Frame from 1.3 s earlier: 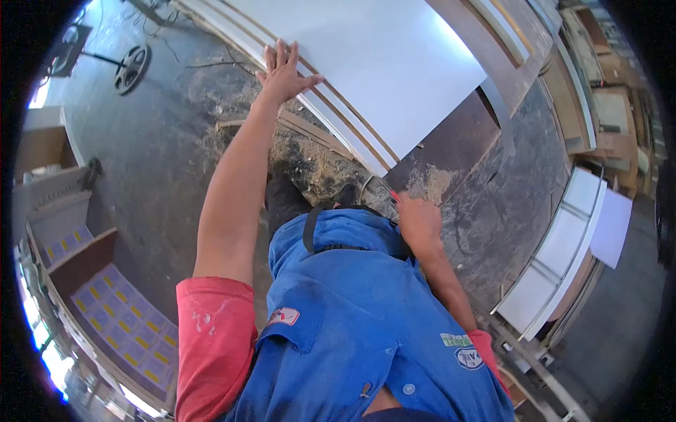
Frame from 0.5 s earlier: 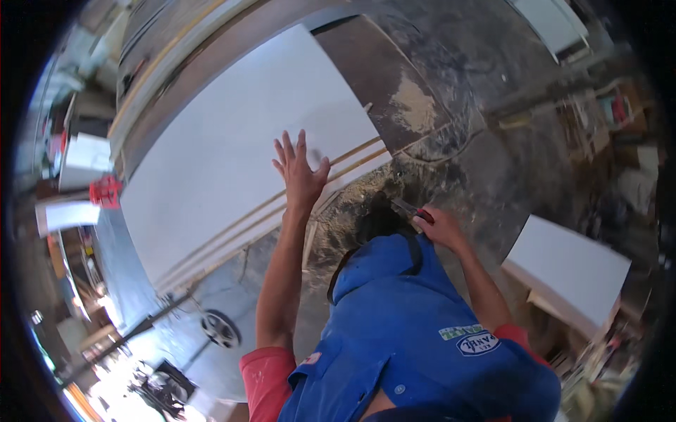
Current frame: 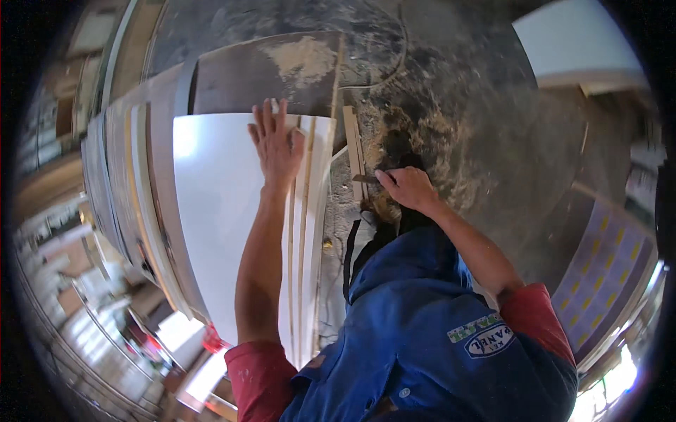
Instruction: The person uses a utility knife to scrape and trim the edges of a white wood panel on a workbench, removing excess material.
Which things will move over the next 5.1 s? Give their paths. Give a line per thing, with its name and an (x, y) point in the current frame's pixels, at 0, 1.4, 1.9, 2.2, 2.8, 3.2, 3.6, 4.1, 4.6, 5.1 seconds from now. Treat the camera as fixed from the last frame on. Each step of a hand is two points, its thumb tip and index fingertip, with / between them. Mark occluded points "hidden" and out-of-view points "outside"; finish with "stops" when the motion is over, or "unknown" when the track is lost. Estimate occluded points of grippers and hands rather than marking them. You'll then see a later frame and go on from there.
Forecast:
red and black utility knife: (376, 178) (327, 142) (330, 133) (333, 125) (329, 150) (329, 140) (331, 147) (329, 170) (328, 137) (329, 143)
right hand: (380, 175)/(392, 186) (336, 137)/(328, 148) (340, 128)/(333, 139) (343, 123)/(335, 133) (339, 146)/(333, 157) (340, 137)/(330, 150) (342, 143)/(333, 153) (336, 164)/(330, 174) (339, 136)/(329, 147) (339, 142)/(329, 156)

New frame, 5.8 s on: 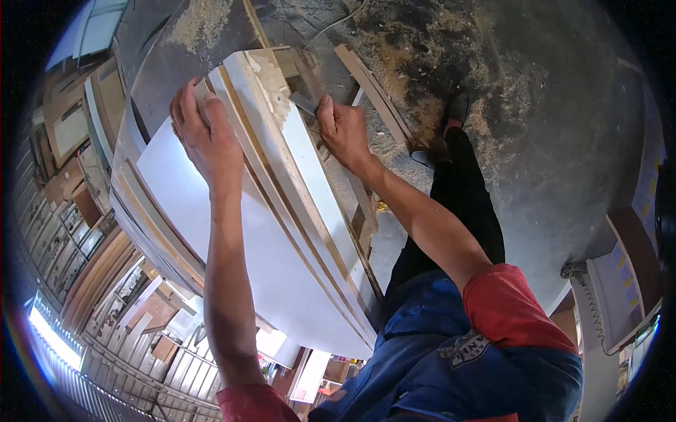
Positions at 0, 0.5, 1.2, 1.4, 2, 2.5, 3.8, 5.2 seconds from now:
red and black utility knife: (312, 109) (321, 122) (336, 146) (319, 112) (319, 106) (295, 77) (308, 105) (331, 157)
right hand: (321, 95)/(321, 119) (328, 107)/(331, 126) (333, 128)/(339, 144) (331, 101)/(332, 123) (330, 98)/(331, 127) (302, 66)/(305, 91) (314, 90)/(319, 111) (334, 138)/(342, 152)

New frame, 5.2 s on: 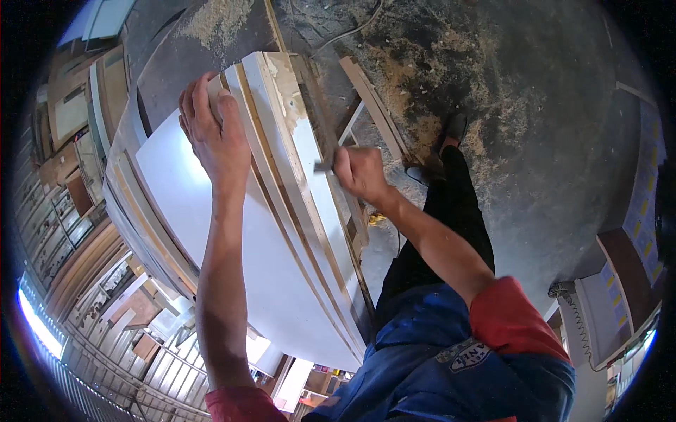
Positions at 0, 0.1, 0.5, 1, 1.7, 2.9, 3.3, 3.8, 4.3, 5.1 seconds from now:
red and black utility knife: (332, 166) (347, 179) (315, 112) (315, 111) (311, 117) (310, 107) (324, 135) (326, 114) (350, 170) (317, 174)
left hand: (224, 91)/(212, 74) (223, 94)/(211, 77) (220, 92)/(204, 71) (224, 88)/(208, 69) (222, 91)/(209, 72) (223, 92)/(210, 73) (224, 91)/(211, 72) (223, 91)/(210, 73) (229, 88)/(212, 70) (242, 76)/(220, 65)
right hand: (336, 147)/(343, 162) (346, 164)/(351, 179) (323, 102)/(322, 123) (323, 100)/(325, 115) (316, 100)/(321, 119) (314, 91)/(317, 109) (329, 125)/(337, 138) (331, 103)/(335, 124) (342, 182)/(357, 167) (316, 197)/(331, 190)

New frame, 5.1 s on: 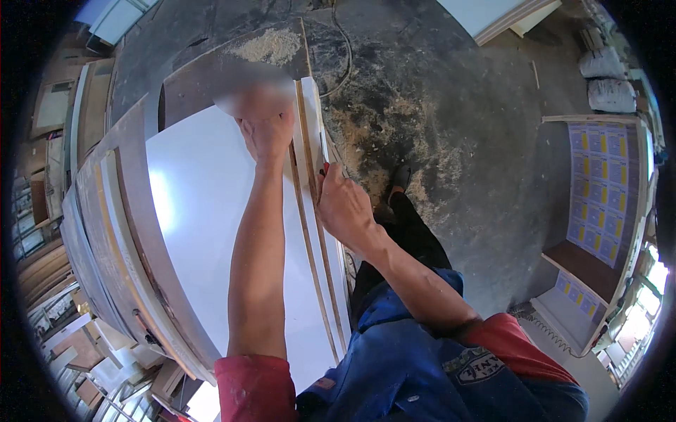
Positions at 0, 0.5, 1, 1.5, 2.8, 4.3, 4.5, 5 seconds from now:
right hand: (323, 182)/(333, 180) (331, 172)/(333, 177) (320, 173)/(336, 178) (338, 170)/(344, 163) (327, 182)/(335, 183) (317, 178)/(331, 179) (317, 172)/(329, 177) (331, 184)/(344, 184)

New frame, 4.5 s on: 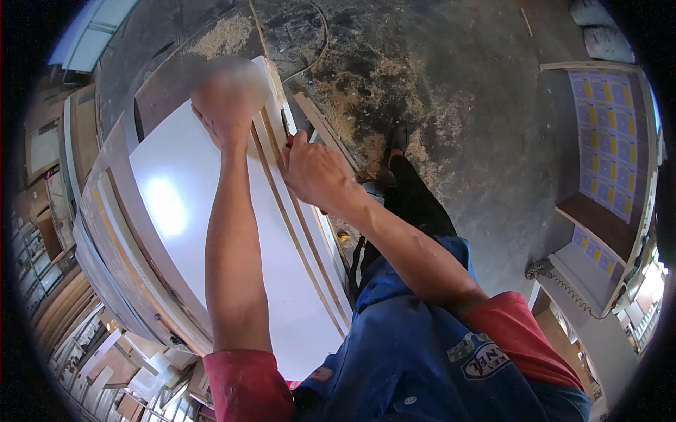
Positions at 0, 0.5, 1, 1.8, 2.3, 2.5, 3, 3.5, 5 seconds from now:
red and black utility knife: (290, 139) (309, 148) (293, 157) (300, 172) (327, 158) (304, 175) (302, 176) (305, 179) (364, 145)
right hand: (288, 150)/(304, 152) (305, 159)/(320, 156) (290, 168)/(306, 170) (295, 185)/(315, 179) (316, 178)/(324, 178) (300, 187)/(316, 182) (300, 189)/(318, 176) (299, 191)/(315, 184) (363, 147)/(367, 141)

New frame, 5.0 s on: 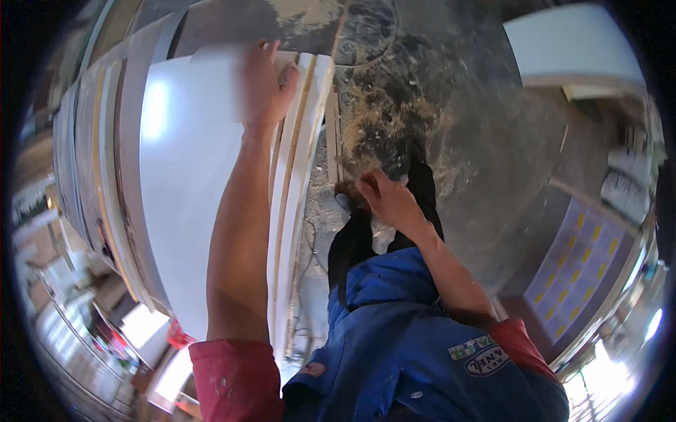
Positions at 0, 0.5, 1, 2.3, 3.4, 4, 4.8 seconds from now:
red and black utility knife: (365, 181) (411, 116) (344, 88) (313, 85) (330, 102) (331, 108) (337, 123)
left hand: (290, 66)/(275, 42) (283, 122)/(249, 100) (265, 193)/(231, 184) (232, 237)/(211, 230) (228, 232)/(233, 240) (228, 233)/(232, 244) (231, 228)/(223, 234)
right hand: (364, 184)/(369, 178) (404, 120)/(412, 120) (342, 96)/(340, 88) (315, 93)/(316, 81) (326, 109)/(329, 96) (328, 117)/(337, 105) (333, 133)/(340, 122)

